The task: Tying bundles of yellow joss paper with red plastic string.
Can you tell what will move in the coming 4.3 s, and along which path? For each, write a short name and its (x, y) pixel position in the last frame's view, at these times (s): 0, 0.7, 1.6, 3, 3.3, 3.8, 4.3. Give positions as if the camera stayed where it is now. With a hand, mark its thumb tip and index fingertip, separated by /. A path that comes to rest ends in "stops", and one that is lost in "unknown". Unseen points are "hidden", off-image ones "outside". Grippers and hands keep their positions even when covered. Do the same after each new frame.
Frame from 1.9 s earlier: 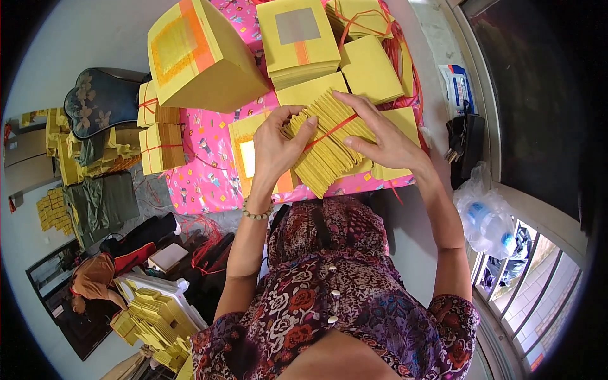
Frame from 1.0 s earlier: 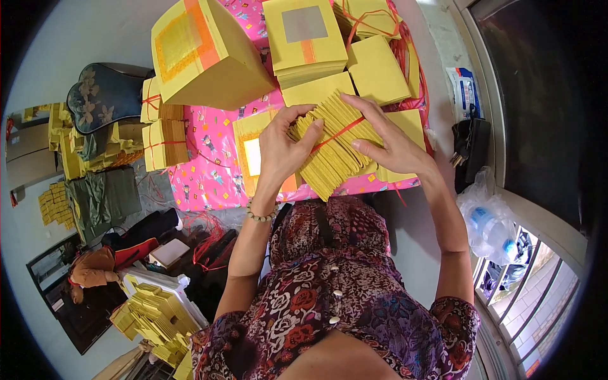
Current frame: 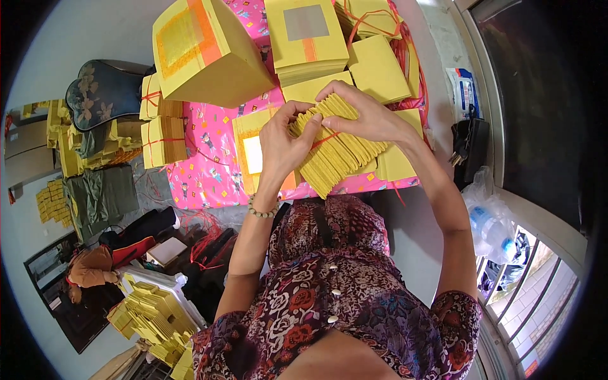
left hand: (317, 118)/(307, 112) (315, 117)/(308, 111) (338, 109)/(310, 104) (351, 123)/(319, 99) (347, 121)/(317, 102) (322, 118)/(308, 103) (331, 128)/(313, 109)
right hand: (329, 121)/(324, 99) (330, 126)/(321, 106) (362, 168)/(367, 165) (369, 131)/(368, 111) (367, 129)/(366, 109) (360, 131)/(366, 104) (348, 148)/(365, 107)

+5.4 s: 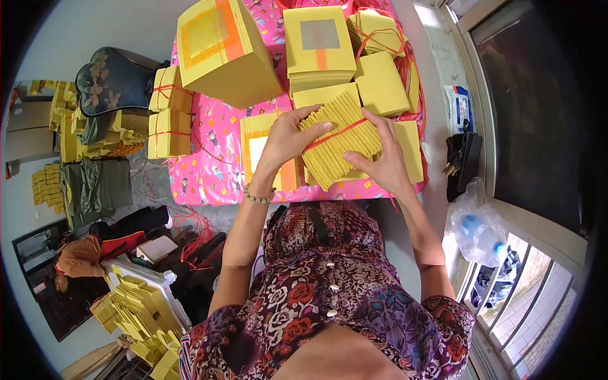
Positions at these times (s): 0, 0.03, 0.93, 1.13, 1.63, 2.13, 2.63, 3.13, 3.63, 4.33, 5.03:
bundle of folded yellow joss paper tied with red string: (338, 139) (338, 139) (339, 137) (338, 137) (338, 133) (328, 123) (332, 119) (333, 129) (331, 131) (332, 136) (333, 137)
left hand: (331, 125)/(322, 111) (331, 125)/(323, 113) (301, 107)/(313, 104) (305, 117)/(314, 113) (283, 132)/(307, 131) (290, 136)/(276, 107) (322, 167)/(298, 140) (299, 128)/(282, 100) (321, 115)/(311, 97) (336, 124)/(302, 92) (333, 124)/(308, 97)
right hand: (346, 155)/(367, 110) (346, 156)/(367, 110) (356, 143)/(369, 110) (359, 131)/(364, 109) (368, 99)/(351, 106) (394, 126)/(367, 104) (347, 155)/(371, 123) (379, 111)/(378, 100) (338, 112)/(348, 98) (338, 117)/(344, 99) (336, 116)/(333, 101)

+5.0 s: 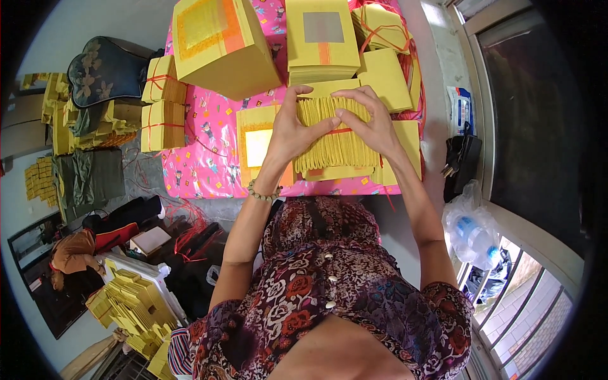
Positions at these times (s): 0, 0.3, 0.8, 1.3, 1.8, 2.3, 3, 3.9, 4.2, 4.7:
bundle of folded yellow joss paper tied with red string: (335, 135) (339, 135) (333, 132) (332, 132) (330, 128) (329, 129) (320, 132) (199, 200) (200, 198) (166, 177)
left hand: (337, 122)/(311, 92) (339, 124)/(313, 93) (333, 115)/(306, 88) (340, 110)/(324, 99) (338, 104)/(325, 92) (295, 108)/(274, 89) (285, 136)/(281, 117) (202, 218)/(210, 198) (206, 220)/(212, 202) (167, 195)/(173, 183)
right hand: (340, 114)/(338, 97) (342, 110)/(338, 94) (344, 119)/(353, 83) (342, 130)/(349, 89) (339, 128)/(345, 87) (375, 125)/(379, 103) (351, 143)/(356, 112) (220, 217)/(201, 198) (224, 191)/(227, 173) (249, 184)/(245, 177)

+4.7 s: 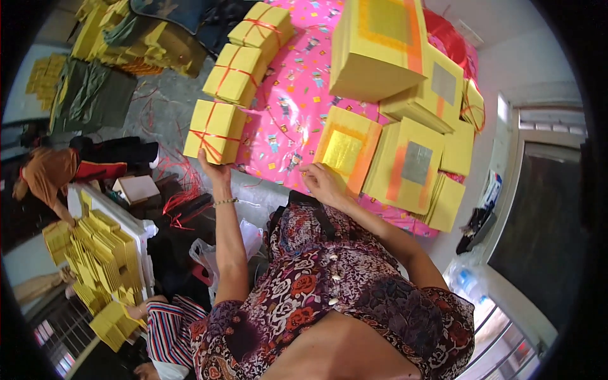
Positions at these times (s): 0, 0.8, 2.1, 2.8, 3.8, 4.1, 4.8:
yellow joss paper sheet with gold foil: (346, 149) (346, 149) (350, 152) (350, 152) (358, 137) (354, 131) (355, 131)
left hand: (199, 150)/(207, 139) (258, 170)/(248, 166) (325, 175)/(324, 173) (326, 175)/(324, 174) (344, 172)/(356, 154) (347, 165)/(360, 142) (347, 167)/(360, 142)
right hand: (305, 178)/(302, 169) (344, 191)/(345, 183) (345, 179)/(349, 176) (345, 181)/(350, 177) (365, 137)/(365, 128) (365, 124)/(365, 114) (349, 123)/(350, 112)

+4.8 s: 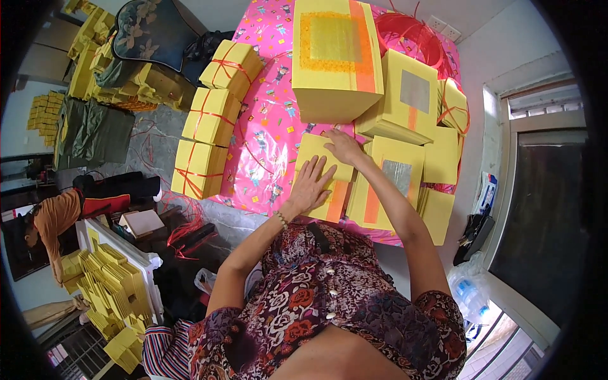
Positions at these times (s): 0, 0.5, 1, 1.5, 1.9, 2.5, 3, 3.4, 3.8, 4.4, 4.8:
left hand: (327, 192)/(335, 166) (329, 192)/(334, 165) (333, 196)/(331, 166) (332, 196)/(331, 166) (333, 195)/(332, 166) (327, 198)/(326, 167) (315, 197)/(315, 168) (317, 196)/(316, 166) (322, 196)/(326, 169) (331, 184)/(330, 164) (332, 172)/(320, 166)
right hand: (325, 146)/(325, 135) (326, 148)/(324, 135) (325, 149)/(326, 137) (327, 152)/(326, 139) (338, 175)/(336, 173) (335, 180)/(340, 174) (326, 179)/(338, 172) (334, 179)/(340, 171) (344, 178)/(348, 171) (340, 170)/(341, 158) (343, 166)/(342, 161)

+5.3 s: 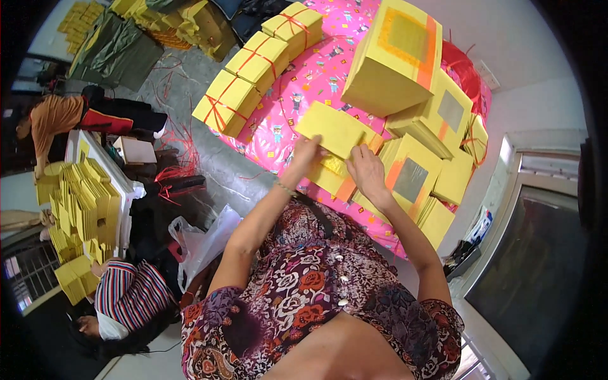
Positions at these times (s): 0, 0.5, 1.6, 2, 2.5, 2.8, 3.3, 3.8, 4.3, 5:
yellow joss paper sheet with gold foil: (330, 130) (285, 130) stops
yellow joss paper sheet with gold foil: (334, 167) (334, 167) (342, 152) (341, 151) (341, 150) (343, 150) (348, 140) stops
left hand: (320, 135)/(321, 135) (276, 136)/(278, 135) (314, 179)/(321, 168) (314, 179)/(320, 168) (319, 182)/(321, 169) (319, 181)/(320, 165) (341, 179)/(351, 158) unknown
right hand: (347, 163)/(354, 155) (331, 196)/(336, 181) (335, 185)/(339, 182) (334, 185)/(337, 182) (334, 183)/(337, 181) (334, 184)/(338, 183) (363, 137)/(367, 138) (363, 128)/(366, 123) (357, 131)/(358, 123) (360, 134)/(363, 122)

